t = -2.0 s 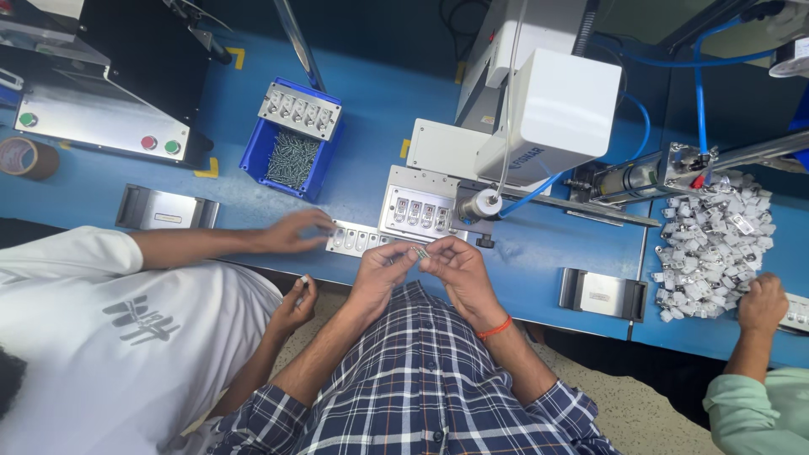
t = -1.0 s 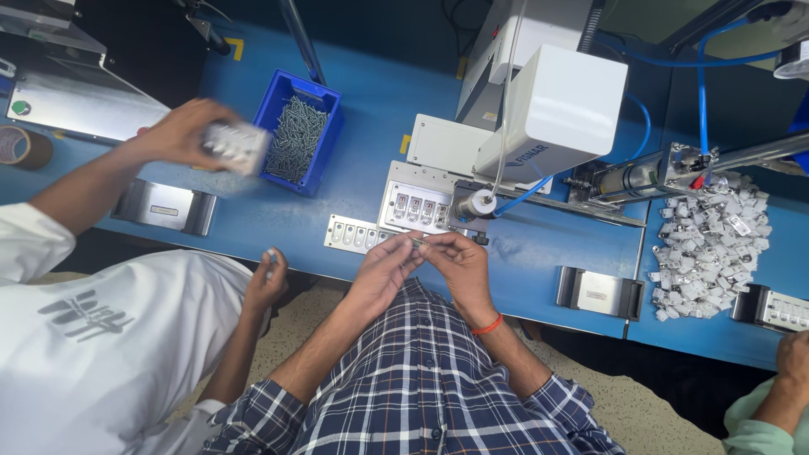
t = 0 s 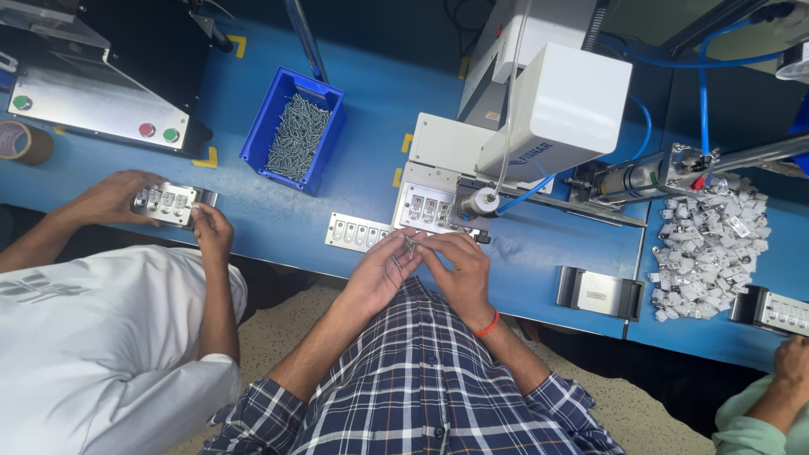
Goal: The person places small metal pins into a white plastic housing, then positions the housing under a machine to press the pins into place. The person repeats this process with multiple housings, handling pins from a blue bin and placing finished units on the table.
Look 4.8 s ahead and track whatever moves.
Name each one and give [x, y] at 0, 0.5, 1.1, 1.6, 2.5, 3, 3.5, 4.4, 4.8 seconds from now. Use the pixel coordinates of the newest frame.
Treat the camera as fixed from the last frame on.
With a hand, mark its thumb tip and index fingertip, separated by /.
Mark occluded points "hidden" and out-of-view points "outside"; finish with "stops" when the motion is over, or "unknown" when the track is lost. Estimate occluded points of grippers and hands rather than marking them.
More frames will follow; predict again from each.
metal tray with empty slots: [360, 235] [360, 235] [421, 237] [788, 305] stops
handful of small metal pins: [406, 252] [342, 259] [352, 260] [376, 256] [409, 255] [417, 252] [427, 259] [412, 251] [412, 250]
left hand: [399, 236]/[411, 233] [333, 246]/[341, 239] [348, 242]/[351, 238] [372, 240]/[377, 236] [405, 245]/[413, 238] [409, 246]/[416, 242] [421, 256]/[426, 258] [411, 237]/[416, 255] [409, 238]/[415, 254]
right hand: [420, 249]/[421, 239] [384, 277]/[376, 256] [436, 243]/[438, 226] [510, 262]/[519, 266] [422, 264]/[424, 252] [431, 256]/[431, 245] [439, 255]/[441, 248] [506, 222]/[510, 217] [517, 228]/[519, 223]

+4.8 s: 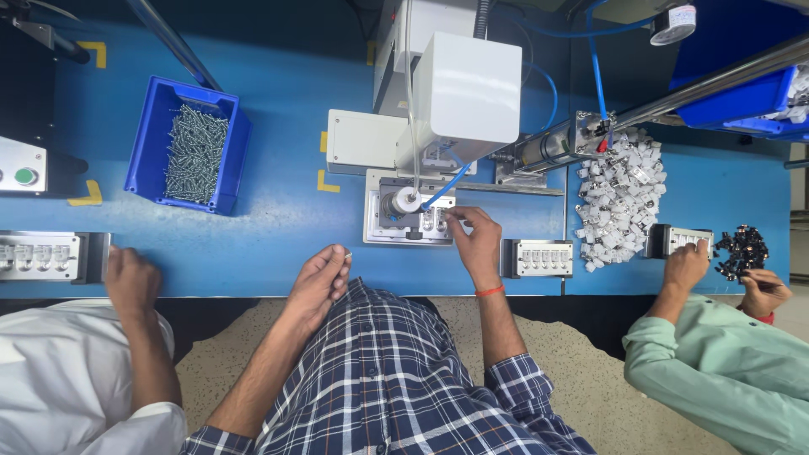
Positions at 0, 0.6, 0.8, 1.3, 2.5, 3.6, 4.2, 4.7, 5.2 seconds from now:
handful of small metal pins: [345, 259] [374, 265] [368, 264] [356, 268] [330, 266] [335, 253] [367, 217] [362, 212] [356, 213]
left hand: [340, 247]/[349, 262] [371, 255]/[377, 270] [370, 256]/[375, 271] [353, 257]/[365, 257] [350, 264]/[357, 255] [339, 251]/[346, 249] [326, 252]/[336, 233] [322, 257]/[327, 229] [326, 258]/[320, 220]
right hand: [447, 216]/[448, 210] [381, 270]/[382, 256] [379, 271]/[379, 258] [379, 268]/[381, 258] [351, 259]/[344, 247] [348, 242]/[341, 224] [349, 217]/[347, 208] [347, 215]/[345, 204] [343, 217]/[340, 205]

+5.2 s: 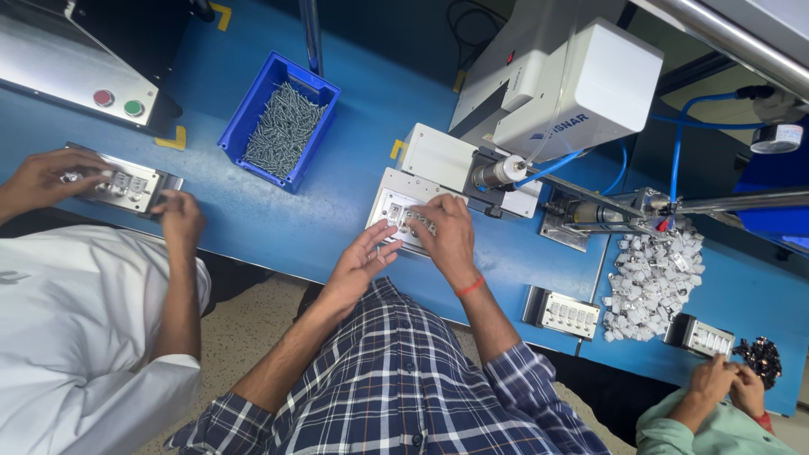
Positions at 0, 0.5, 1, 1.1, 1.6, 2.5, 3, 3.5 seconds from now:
metal tray holding white plastic housings: [413, 221] [413, 221] [413, 221] [413, 221] [413, 221] [413, 221] [410, 221] [358, 221]
handful of small metal pins: [423, 224] [411, 254] [426, 225] [423, 221] [419, 216] [411, 212] hidden hidden
left hand: [384, 257]/[386, 221] [392, 262]/[400, 222] [362, 246]/[364, 215] [357, 249]/[361, 220] [358, 248]/[367, 242] [361, 254]/[371, 250] [362, 257]/[372, 254] [356, 232]/[364, 224]
right hand: [410, 224]/[411, 213] [394, 263]/[393, 253] [406, 218]/[408, 211] [404, 215]/[406, 208] [403, 217]/[404, 208] [400, 215]/[400, 208] [404, 250]/[418, 201] [358, 263]/[374, 200]

